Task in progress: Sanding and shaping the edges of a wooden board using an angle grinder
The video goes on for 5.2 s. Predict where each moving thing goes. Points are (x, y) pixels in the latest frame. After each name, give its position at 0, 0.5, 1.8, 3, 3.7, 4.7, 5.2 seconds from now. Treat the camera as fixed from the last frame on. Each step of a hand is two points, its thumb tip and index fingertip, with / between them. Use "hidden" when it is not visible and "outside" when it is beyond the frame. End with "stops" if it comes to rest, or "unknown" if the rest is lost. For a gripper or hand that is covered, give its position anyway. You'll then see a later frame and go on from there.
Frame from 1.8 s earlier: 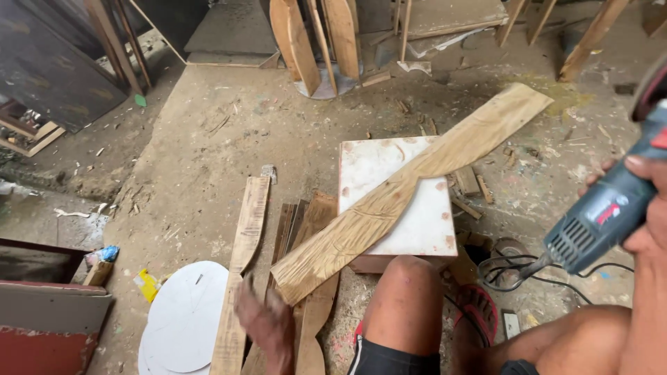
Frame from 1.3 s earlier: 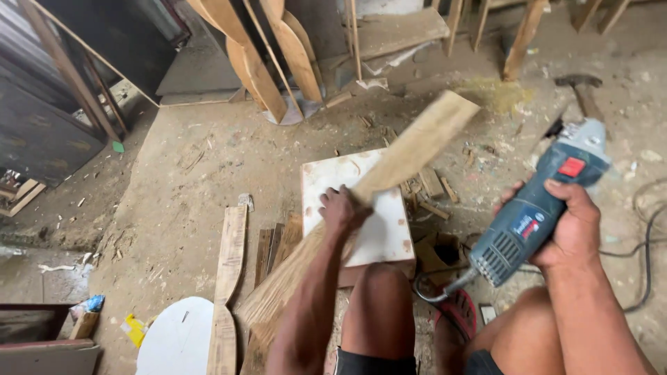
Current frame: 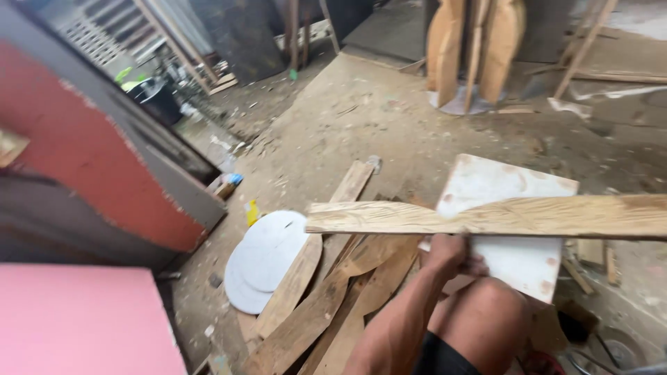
curved wooden board: (456, 223) (440, 212) (441, 238) stops
blue angle grinder: hidden hidden (634, 228) outside (601, 225) (635, 239) (642, 234)
left hand: (464, 231)/(464, 252) (471, 230)/(462, 217) (497, 245)/(482, 225) (497, 248)/(481, 225) (495, 244)/(474, 235) stops

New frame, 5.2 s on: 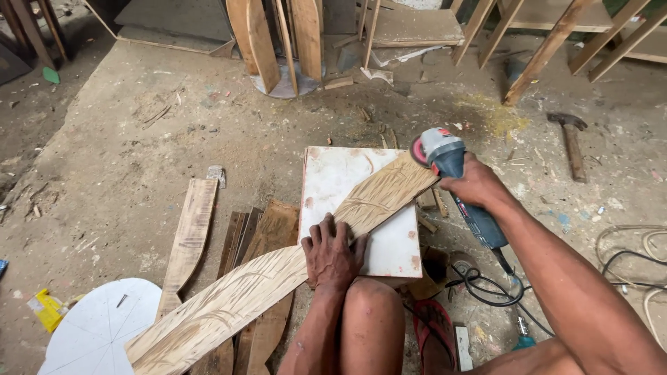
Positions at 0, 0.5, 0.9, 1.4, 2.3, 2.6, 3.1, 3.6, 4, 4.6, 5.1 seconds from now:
curved wooden board: (316, 249) (316, 249) (314, 251) (314, 247) (313, 249) (315, 248) (313, 247) (307, 255) (318, 242) (327, 218) (323, 219)
blue angle grinder: (461, 183) (457, 188) (493, 194) (468, 217) (453, 197) (490, 185) (506, 193) (549, 171) (537, 209) (417, 224) (393, 221)
left hand: (367, 236)/(345, 237) (368, 236)/(345, 237) (367, 235)/(345, 239) (366, 236)/(343, 235) (366, 237)/(342, 235) (368, 237)/(344, 234) (367, 236)/(343, 234) (316, 285)/(321, 237) (318, 247)/(333, 242) (337, 229)/(309, 212) (335, 227)/(307, 213)
right hand: (437, 186)/(459, 170) (439, 191)/(455, 174) (466, 193)/(492, 182) (444, 222)/(460, 201) (432, 202)/(449, 185) (463, 183)/(490, 171) (481, 189)/(505, 178) (542, 163)/(537, 161) (526, 204)/(532, 183) (393, 224)/(410, 193) (370, 219)/(395, 190)

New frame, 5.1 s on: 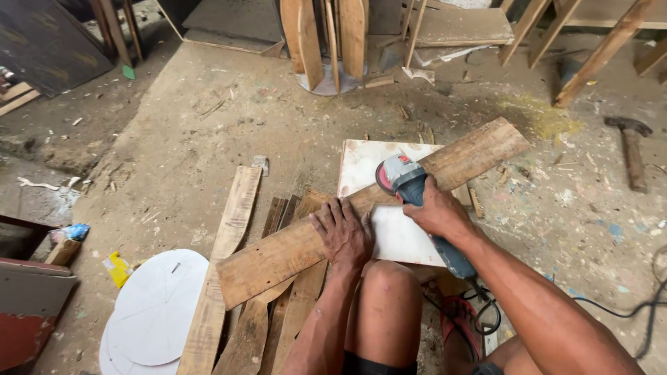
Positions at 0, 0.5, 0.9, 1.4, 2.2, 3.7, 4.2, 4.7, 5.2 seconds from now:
blue angle grinder: (425, 210) (475, 187) (523, 166) (556, 148) (515, 162) (514, 162) (507, 176) (418, 219) (510, 183)
right hand: (402, 206)/(429, 181) (454, 183)/(481, 170) (497, 163)/(527, 154) (537, 139)/(559, 136) (493, 158)/(518, 146) (486, 162)/(512, 148) (484, 175)/(510, 160) (395, 223)/(417, 200) (483, 185)/(513, 168)

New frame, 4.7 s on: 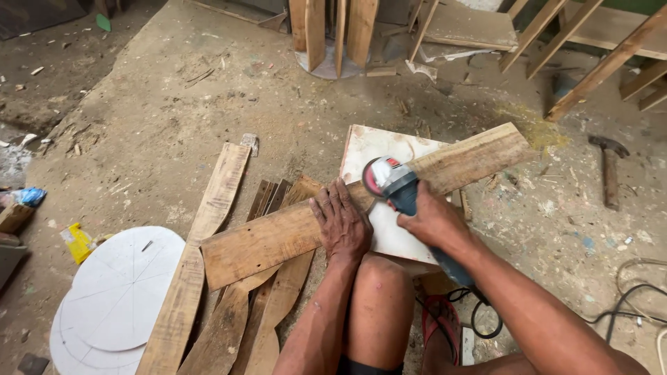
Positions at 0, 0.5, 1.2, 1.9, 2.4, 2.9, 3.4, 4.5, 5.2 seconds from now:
blue angle grinder: (419, 214) (511, 187) (433, 203) (536, 170) (549, 172) (475, 209) (439, 223) (440, 216) (533, 193)
right hand: (396, 216)/(419, 195) (484, 186)/(514, 172) (409, 204)/(435, 179) (514, 167)/(536, 161) (528, 167)/(551, 167) (458, 209)/(480, 190) (417, 226)/(440, 206) (421, 218)/(443, 198) (508, 186)/(540, 178)

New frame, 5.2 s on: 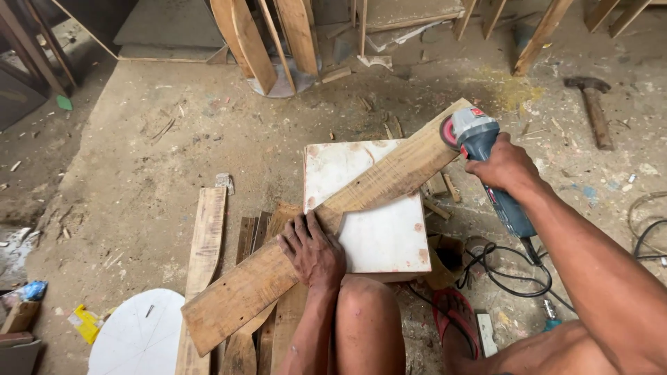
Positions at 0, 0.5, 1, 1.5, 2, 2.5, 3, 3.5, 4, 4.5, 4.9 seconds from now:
blue angle grinder: (492, 169) (398, 214) (439, 187) (417, 192) (393, 208) (449, 205) (438, 215) (420, 226) (452, 222) (484, 195) (502, 181)
right hand: (464, 168)/(496, 151) (382, 222)/(396, 190) (419, 191)/(444, 166) (402, 200)/(420, 171) (374, 213)/(392, 183) (423, 206)/(447, 180) (421, 219)/(442, 190) (408, 233)/(427, 202) (431, 224)/(454, 200) (463, 199)/(489, 179) (478, 182)/(508, 164)

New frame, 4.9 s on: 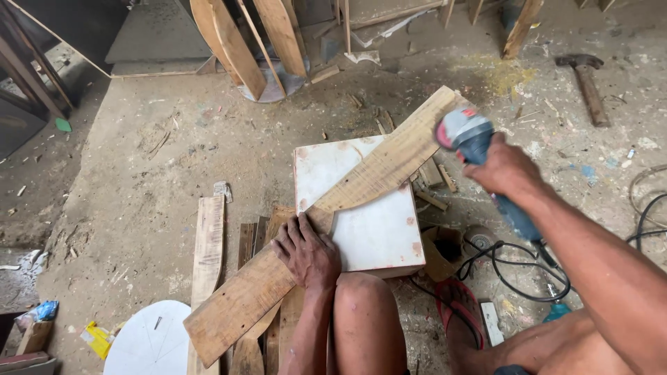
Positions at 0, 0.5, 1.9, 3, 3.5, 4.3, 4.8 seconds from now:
blue angle grinder: (488, 169) (415, 201) (512, 141) (456, 187) (509, 133) (490, 128) (487, 121)
left hand: (320, 236)/(301, 214) (320, 228)/(299, 214) (333, 225)/(306, 211) stops
right hand: (463, 172)/(493, 151) (407, 208)/(418, 175) (491, 138)/(519, 127) (437, 195)/(456, 168) (486, 133)/(516, 117) (472, 132)/(493, 113) (467, 127)/(488, 108)

